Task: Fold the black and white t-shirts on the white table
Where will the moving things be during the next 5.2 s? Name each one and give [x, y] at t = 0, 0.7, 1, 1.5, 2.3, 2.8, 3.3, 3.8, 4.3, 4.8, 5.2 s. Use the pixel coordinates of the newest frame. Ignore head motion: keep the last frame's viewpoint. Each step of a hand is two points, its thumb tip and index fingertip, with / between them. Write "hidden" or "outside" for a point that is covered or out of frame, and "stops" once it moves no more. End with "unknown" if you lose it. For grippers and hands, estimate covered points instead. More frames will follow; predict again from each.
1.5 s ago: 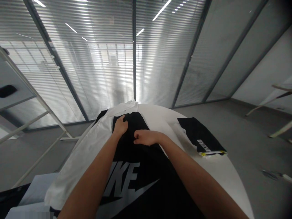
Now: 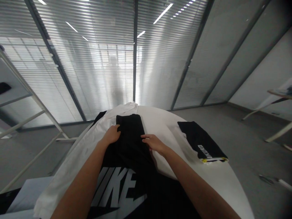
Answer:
black Nike t-shirt: [132, 170] [150, 164] [152, 156] [153, 159] [153, 148] [152, 146] [153, 148] [153, 147] [154, 145] [154, 149] [153, 151]
left hand: [119, 131]/[120, 125] [139, 126]/[143, 124] [139, 122]/[142, 119] [140, 145]/[144, 141] [147, 158]/[149, 150] [144, 158]/[149, 154] [141, 166]/[149, 161] [142, 163]/[150, 158] [145, 154]/[149, 145] [142, 156]/[146, 151] [139, 157]/[143, 139]

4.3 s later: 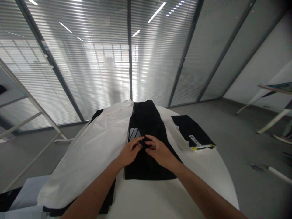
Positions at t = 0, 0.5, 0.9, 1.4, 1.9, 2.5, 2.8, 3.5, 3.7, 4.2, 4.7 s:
black Nike t-shirt: [149, 137] [149, 141] [148, 142] [147, 142] [148, 142] [148, 142] [148, 142] [147, 148] [147, 151] [145, 156] [147, 168]
left hand: [141, 145]/[144, 137] [138, 147]/[141, 143] [135, 149]/[138, 132] [130, 148]/[135, 133] [130, 149]/[136, 133] [129, 149]/[133, 135] [128, 147]/[134, 135] [127, 149]/[131, 141] [129, 146]/[131, 139] [137, 152]/[140, 143] [137, 147]/[141, 141]
right hand: [147, 150]/[145, 136] [156, 146]/[158, 144] [154, 151]/[159, 152] [159, 153]/[162, 154] [155, 163]/[160, 167] [154, 171]/[158, 171] [160, 169]/[161, 172] [159, 183]/[159, 186] [162, 190]/[163, 192] [149, 153]/[146, 152] [147, 155]/[148, 157]

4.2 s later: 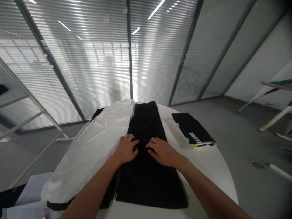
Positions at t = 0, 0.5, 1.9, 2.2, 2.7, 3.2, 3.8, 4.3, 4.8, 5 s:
black Nike t-shirt: [145, 153] [147, 165] [149, 165] [150, 167] [150, 168] [149, 168] [151, 171] [152, 173] stops
left hand: [137, 149]/[140, 141] [137, 145]/[141, 138] [132, 135]/[134, 132] [131, 133]/[133, 131] [138, 135]/[138, 131] [137, 137]/[139, 130] [134, 132]/[135, 134] [132, 133]/[131, 127] [131, 133]/[129, 124] [132, 134]/[131, 123]
right hand: [149, 150]/[146, 149] [147, 152]/[148, 154] [151, 143]/[150, 144] [152, 144]/[153, 147] [152, 148]/[149, 140] [152, 144]/[150, 136] [155, 138]/[153, 134] [157, 137]/[155, 133] [158, 136]/[156, 131] [160, 133]/[158, 130]

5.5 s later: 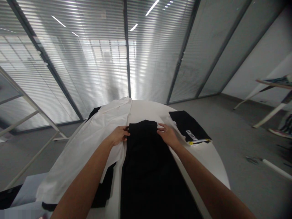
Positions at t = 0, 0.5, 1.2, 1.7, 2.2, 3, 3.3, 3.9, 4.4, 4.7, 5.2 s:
left hand: [131, 136]/[134, 130] [132, 129]/[131, 127] [126, 132]/[130, 132] [135, 133]/[138, 127] [138, 139]/[141, 131] [142, 142]/[147, 134] [142, 143]/[147, 136] [139, 140]/[145, 137] [140, 139]/[139, 131] [130, 134]/[130, 128] [128, 133]/[130, 126]
right hand: [158, 131]/[158, 124] [159, 128]/[159, 123] [165, 127]/[163, 126] [153, 133]/[150, 126] [159, 132]/[154, 128] [160, 132]/[156, 127] [164, 130]/[160, 124] [157, 134]/[155, 127] [150, 137]/[148, 130] [158, 132]/[159, 125] [158, 131]/[159, 123]

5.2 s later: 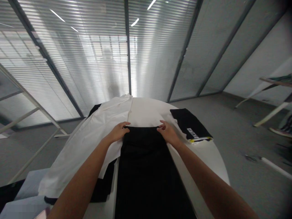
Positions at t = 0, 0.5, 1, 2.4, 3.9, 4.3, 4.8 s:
left hand: [128, 130]/[131, 124] [125, 135]/[125, 136] [130, 124]/[128, 121] [126, 128]/[126, 126] [124, 126]/[124, 123] [124, 126]/[126, 121] [125, 127]/[127, 122]
right hand: [159, 128]/[159, 121] [157, 131]/[156, 130] [161, 122]/[161, 120] [158, 129]/[155, 126] [158, 128]/[159, 127] [158, 128]/[158, 124] [158, 127]/[158, 122]

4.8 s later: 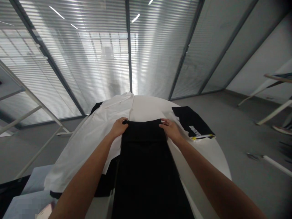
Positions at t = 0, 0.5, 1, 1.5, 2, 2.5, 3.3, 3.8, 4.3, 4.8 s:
black Nike t-shirt: [147, 168] [148, 164] [148, 148] [148, 149] [148, 149] [148, 149] [149, 150] [149, 157] [148, 148] [147, 139]
left hand: [127, 125]/[129, 120] [128, 120]/[128, 114] [121, 119]/[126, 116] [128, 122]/[131, 122] [143, 131]/[142, 123] [142, 131]/[141, 124] [129, 124]/[130, 123] [128, 131]/[129, 130] [130, 125]/[131, 123] [125, 119]/[129, 121]
right hand: [160, 125]/[160, 120] [163, 121]/[165, 114] [171, 122]/[168, 115] [161, 127]/[157, 124] [151, 131]/[149, 124] [155, 129]/[155, 122] [160, 127]/[160, 125] [162, 130]/[160, 123] [163, 126]/[159, 120] [175, 122]/[175, 121]

